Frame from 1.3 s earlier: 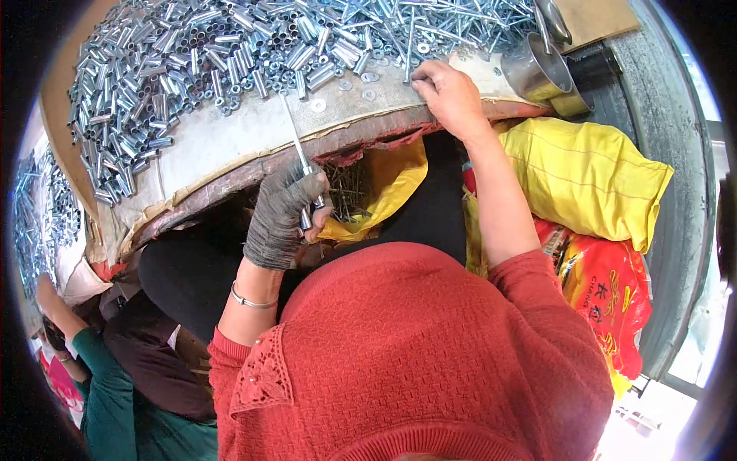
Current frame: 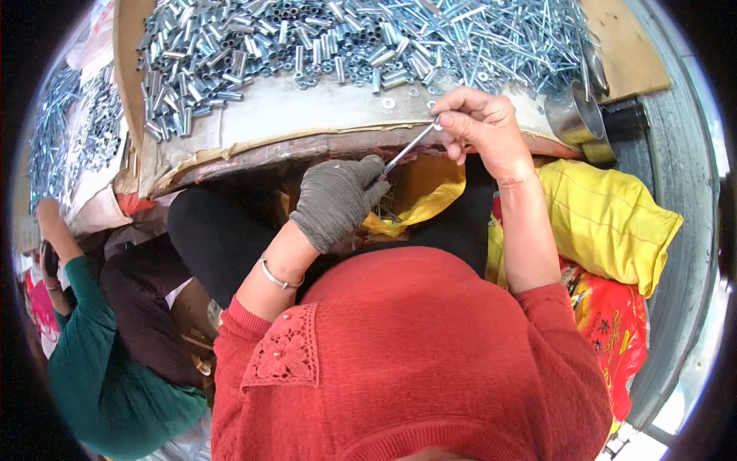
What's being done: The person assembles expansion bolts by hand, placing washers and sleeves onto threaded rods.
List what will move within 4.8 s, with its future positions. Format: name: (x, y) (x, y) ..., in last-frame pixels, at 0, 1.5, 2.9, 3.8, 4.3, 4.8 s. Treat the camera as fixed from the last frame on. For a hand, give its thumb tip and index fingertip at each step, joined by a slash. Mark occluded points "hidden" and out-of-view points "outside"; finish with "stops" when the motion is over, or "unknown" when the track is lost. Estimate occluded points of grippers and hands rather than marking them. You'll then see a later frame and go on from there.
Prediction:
long threaded bolt: (409, 148) (339, 104) (401, 131) (400, 132) (430, 159) hidden
left hand: (385, 187)/(372, 180) (354, 150)/(344, 160) (387, 186)/(383, 174) (388, 177)/(375, 171) (405, 187)/(398, 186) (390, 179)/(393, 174)
right hand: (438, 123)/(433, 119) (356, 82)/(357, 79) (393, 153)/(379, 147) (396, 109)/(379, 122) (413, 167)/(423, 180) (470, 101)/(461, 91)

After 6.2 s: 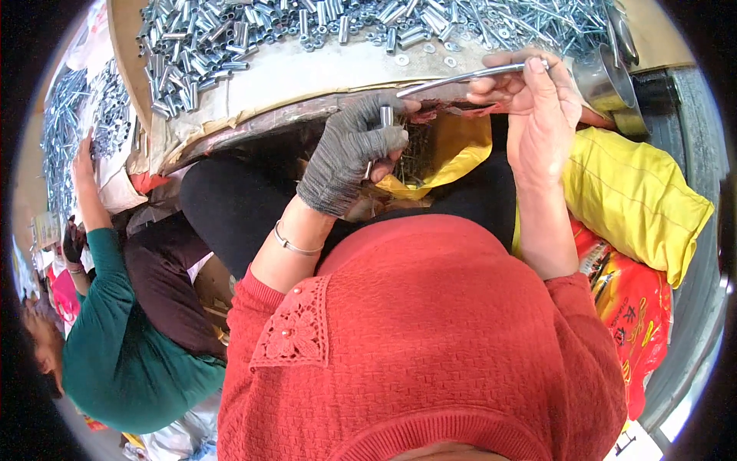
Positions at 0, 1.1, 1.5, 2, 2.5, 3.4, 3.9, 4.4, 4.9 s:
long threaded bolt: (472, 76) (367, 102) (375, 105) (373, 93) (377, 92) (383, 95) (380, 95) (419, 117) (386, 83)
handful of metal sleeves: (380, 136) (363, 153) hidden hidden hidden hidden hidden hidden hidden
left hand: (410, 133)/(413, 112) (372, 101)/(384, 112) (400, 120)/(402, 134) (402, 131)/(405, 131) (404, 132)/(407, 136) (409, 132)/(411, 137) (407, 134)/(410, 138) (392, 149)/(384, 138) (389, 128)/(384, 124)
right hand: (539, 61)/(519, 58) (388, 129)/(387, 147) (456, 62)/(450, 52) (489, 46)/(478, 32) (480, 48)/(472, 36) (487, 48)/(498, 54) (490, 67)/(501, 63) (454, 83)/(447, 82) (417, 33)/(398, 46)

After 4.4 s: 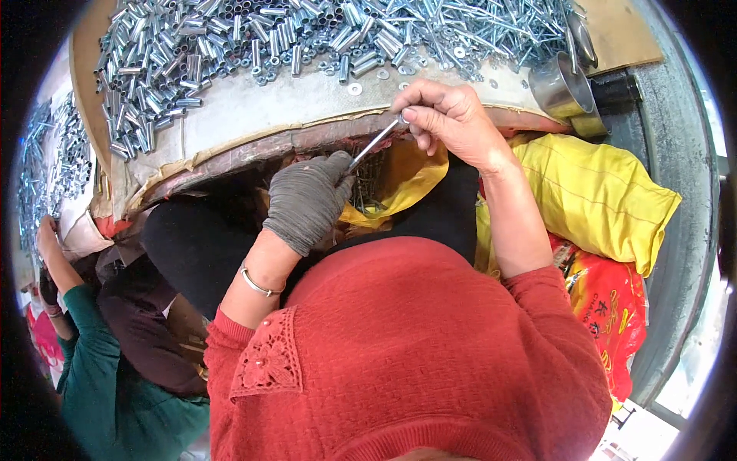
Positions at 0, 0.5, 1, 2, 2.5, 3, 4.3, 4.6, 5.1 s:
long threaded bolt: (373, 144) (339, 114) (308, 105) (359, 122) (328, 105) (371, 123) hidden hidden hidden
handful of metal sleeves: hidden hidden hidden hidden hidden hidden (292, 177) (302, 179) (317, 182)
left hand: (348, 179)/(340, 168) (344, 160)/(339, 156) (318, 144)/(317, 147) (354, 173)/(347, 165) (323, 151)/(309, 152) (352, 162)/(342, 156) (295, 133)/(305, 123) (309, 135)/(321, 139) (328, 146)/(337, 150)
right hand: (407, 110)/(400, 109) (369, 62)/(350, 75) (333, 53)/(343, 46) (338, 142)/(329, 130) (358, 91)/(311, 96) (354, 108)/(353, 118) (409, 42)/(420, 47) (322, 159)/(331, 146) (441, 19)/(449, 27)

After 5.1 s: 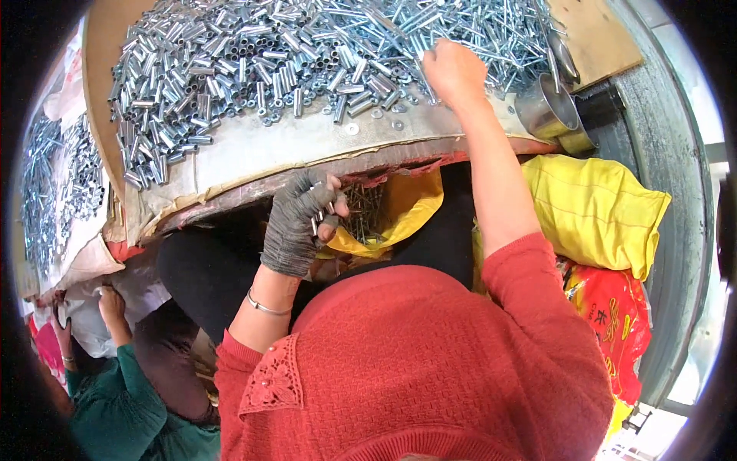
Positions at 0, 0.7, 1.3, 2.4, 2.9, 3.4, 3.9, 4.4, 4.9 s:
long threaded bolt: hidden (418, 140) (399, 146) (324, 177) (346, 174) (342, 167) (340, 167) (341, 167) (346, 170)
handful of metal sleeves: (319, 217) (310, 204) (324, 219) hidden hidden hidden hidden hidden hidden
left hand: (328, 184)/(336, 186) (297, 171)/(325, 169) (322, 185)/(352, 166) (355, 196)/(355, 204) (366, 209)/(366, 214) stops
right hand: (425, 54)/(434, 60) (484, 109)/(471, 104) (464, 109)/(451, 109) (402, 121)/(402, 116) (425, 99)/(413, 84) (415, 88)/(405, 80) (412, 92)/(409, 84) (423, 89)/(427, 84) (420, 89)/(431, 86)

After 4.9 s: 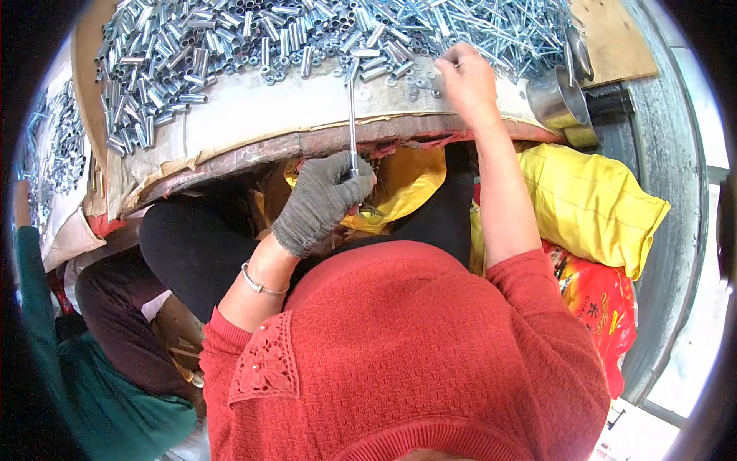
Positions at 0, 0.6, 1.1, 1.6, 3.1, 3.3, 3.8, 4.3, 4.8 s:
long threaded bolt: (354, 138) (386, 160) (384, 165) (384, 165) (376, 148) (351, 142) (375, 153) (368, 145) (369, 141)
flat metal washer: hidden (396, 100) (401, 101) (406, 103) hidden (350, 151) (367, 175) (361, 168) (361, 166)
left hand: (372, 180)/(367, 184) (392, 209)/(395, 204) (395, 207)/(398, 206) (383, 215)/(396, 215) (366, 192)/(365, 180) (360, 176)/(361, 166) (370, 197)/(370, 190) (367, 194)/(368, 187) (365, 192)/(366, 185)
right hand: (435, 63)/(445, 62) (403, 98)/(394, 88) (411, 107)/(396, 100) (421, 105)/(411, 97) (395, 135)/(389, 108) (405, 114)/(396, 96) (427, 96)/(434, 90) (428, 73)/(427, 68) (441, 66)/(442, 59)

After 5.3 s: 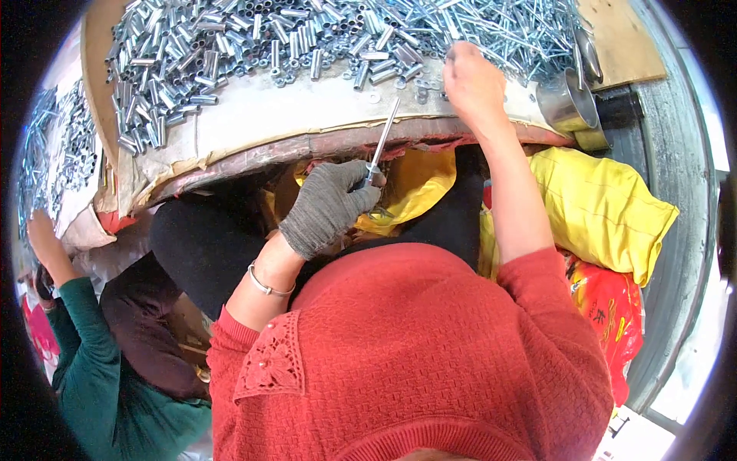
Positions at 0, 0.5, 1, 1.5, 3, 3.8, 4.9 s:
long threaded bolt: (382, 143) (389, 147) (381, 147) (391, 151) (434, 138) hidden hidden
flat metal washer: (373, 168) (378, 174) (373, 171) (378, 172) (402, 158) hidden hidden
left hand: (378, 191)/(378, 184) (383, 197)/(381, 189) (379, 194)/(380, 183) (379, 189)/(371, 187) (403, 171)/(394, 168) (377, 135)/(379, 136) (418, 211)/(423, 203)
right hand: (451, 63)/(452, 60) (411, 105)/(412, 100) (448, 101)/(446, 86) (436, 98)/(435, 102) (435, 125)/(417, 127) (553, 308)/(549, 294) unknown

